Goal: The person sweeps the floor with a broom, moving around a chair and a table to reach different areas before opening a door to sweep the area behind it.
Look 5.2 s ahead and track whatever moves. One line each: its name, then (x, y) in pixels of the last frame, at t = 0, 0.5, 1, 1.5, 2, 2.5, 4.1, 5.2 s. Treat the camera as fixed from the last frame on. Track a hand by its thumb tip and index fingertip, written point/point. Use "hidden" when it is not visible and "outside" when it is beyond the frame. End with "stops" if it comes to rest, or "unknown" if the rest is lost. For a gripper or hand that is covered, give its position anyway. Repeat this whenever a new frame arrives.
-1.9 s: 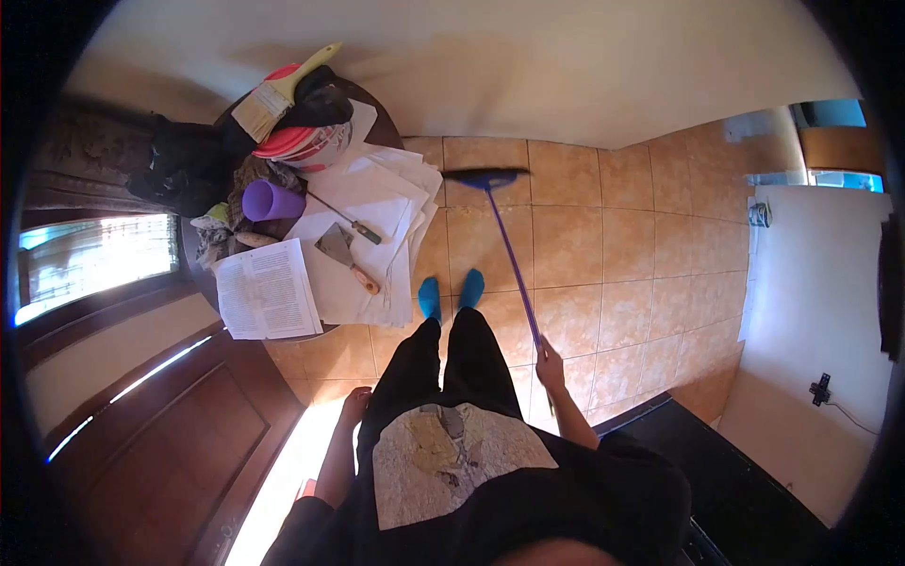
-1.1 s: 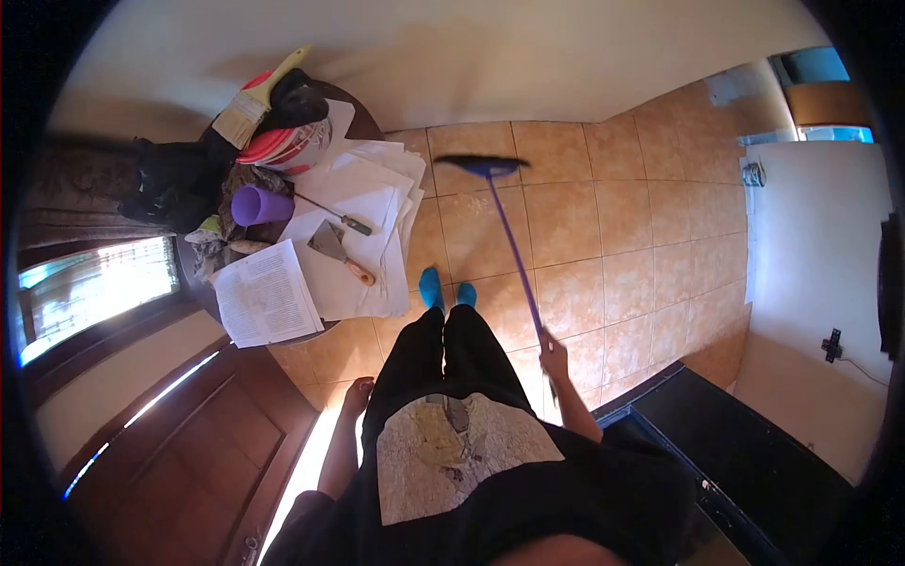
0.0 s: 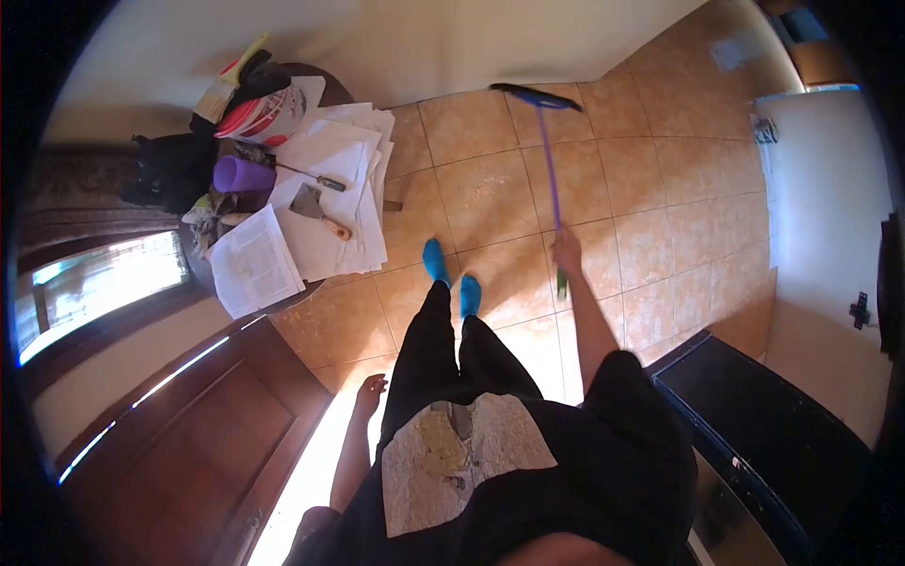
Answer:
purple-handled broom with black bristles: (550, 173) (530, 242) (568, 236) (542, 301) (432, 215) (465, 287) (533, 278) (453, 396)
dark brown wooden door with bar handle: (198, 446) (198, 446) (198, 446) (198, 446) (198, 446) (198, 446) (198, 446) (217, 463)
left hand: (380, 382)/(383, 377) (393, 419)/(394, 413) (404, 420)/(405, 414) (400, 424)/(401, 418) (390, 434)/(392, 428) (386, 452)/(391, 447) (355, 459)/(358, 454) (255, 533)/(249, 534)
right hand: (559, 233)/(559, 225) (544, 318)/(549, 298) (583, 333)/(587, 318) (556, 363)/(555, 352) (472, 261)/(466, 249) (518, 357)/(514, 341) (532, 318)/(534, 321) (465, 429)/(471, 429)

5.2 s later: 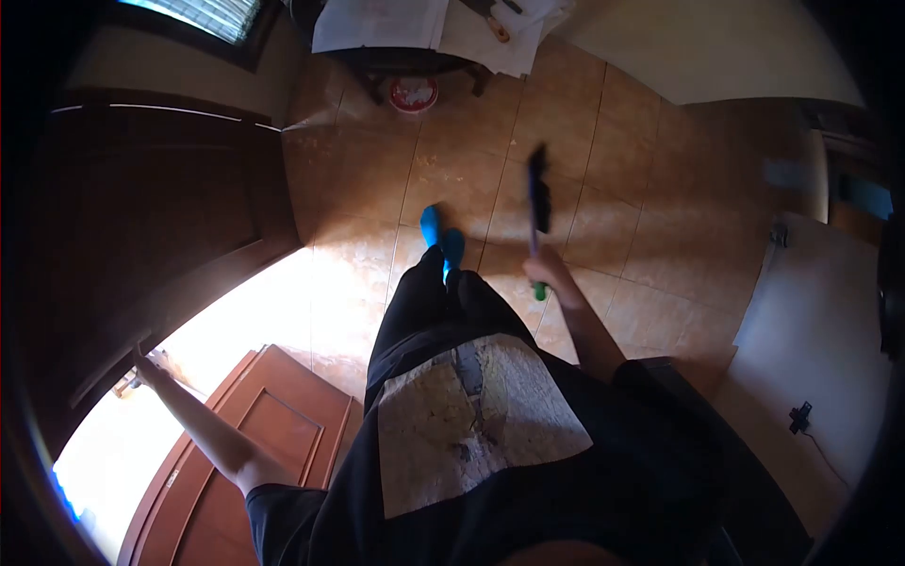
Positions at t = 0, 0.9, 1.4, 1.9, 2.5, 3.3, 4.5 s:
purple-handled broom with black bristles: (534, 219) (524, 176) (407, 222) (471, 280) (288, 213) (278, 206) (252, 170)
dark brown wooden door with bar handle: (149, 233) hidden hidden hidden (119, 250) (110, 263) (105, 275)
right hand: (526, 265)/(531, 270) (505, 218)/(510, 214) (427, 297)/(435, 291) (453, 308)/(455, 315) (299, 239)/(299, 243) (294, 228)/(294, 231) (287, 180)/(289, 183)

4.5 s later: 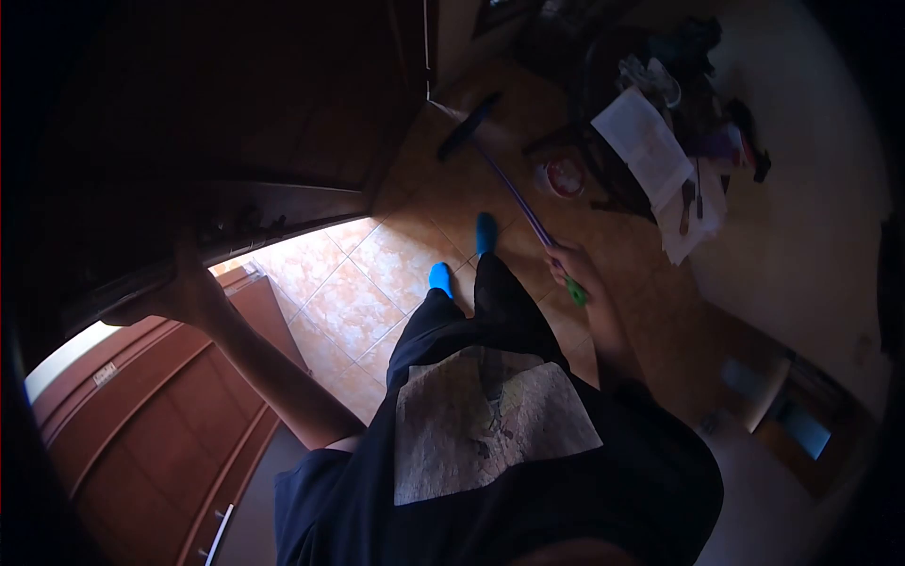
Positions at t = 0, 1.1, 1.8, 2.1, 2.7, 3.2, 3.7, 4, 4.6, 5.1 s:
purple-handled broom with black bristles: (512, 190) (503, 154) (511, 170) (530, 123) (554, 138) (576, 139) (571, 279) (505, 190) (487, 98) (490, 76)
dark brown wooden door with bar handle: (226, 106) (226, 149) (229, 139) (228, 138) (225, 131) (217, 100) (217, 67) stops
left hand: (189, 218)/(98, 294) (189, 219)/(115, 281) (187, 229)/(116, 286) (188, 215)/(119, 280) (185, 225)/(115, 294) (180, 264)/(138, 294) (398, 216)/(401, 195) (352, 200)/(353, 180) (358, 193)/(362, 176) (371, 176)/(373, 163)
right hand: (550, 247)/(547, 248) (572, 158)/(567, 158) (574, 172)/(567, 169) (598, 123)/(590, 122) (638, 144)/(624, 137) (645, 188)/(636, 186) (572, 296)/(570, 304) (507, 221)/(510, 227) (500, 141)/(497, 143) (495, 99)/(492, 104)

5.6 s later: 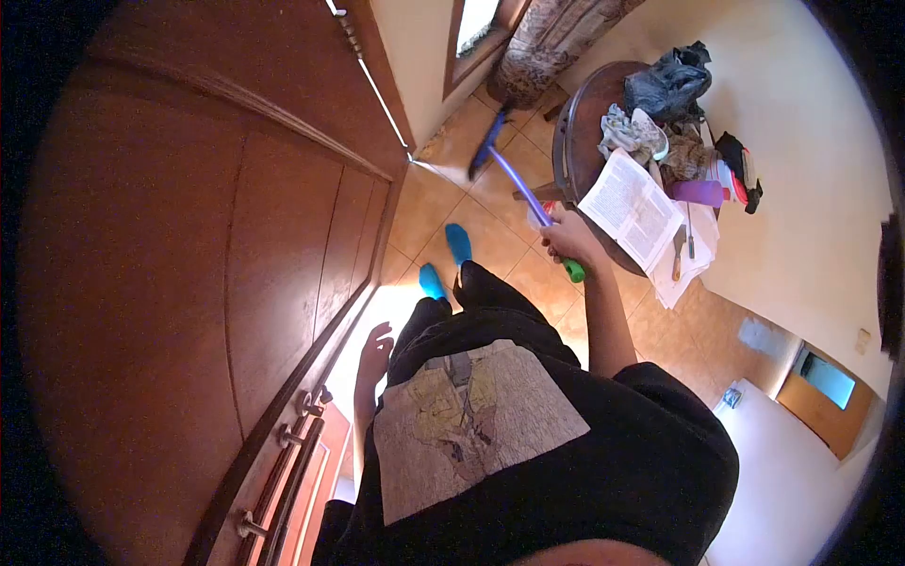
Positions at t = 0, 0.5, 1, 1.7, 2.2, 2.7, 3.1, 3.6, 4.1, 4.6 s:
purple-handled broom with black bristles: (519, 184) (478, 149) (528, 160) (512, 159) (475, 154) (451, 110) (439, 92) stops
left hand: (391, 341)/(387, 324) (389, 351)/(384, 335) (387, 352)/(381, 337) (386, 351)/(380, 337) (388, 355)/(381, 341) (388, 362)/(379, 349) (390, 364)/(381, 351) (383, 325)/(380, 310) (396, 295)/(397, 295) (475, 277)/(474, 270)
right hand: (546, 228)/(543, 234) (474, 168)/(479, 174) (529, 186)/(537, 188) (545, 187)/(553, 189) (480, 160)/(481, 166) (445, 60)/(443, 65) (443, 44)/(439, 55) (483, 231)/(481, 232) (715, 423)/(729, 410) (741, 530)/(755, 516)

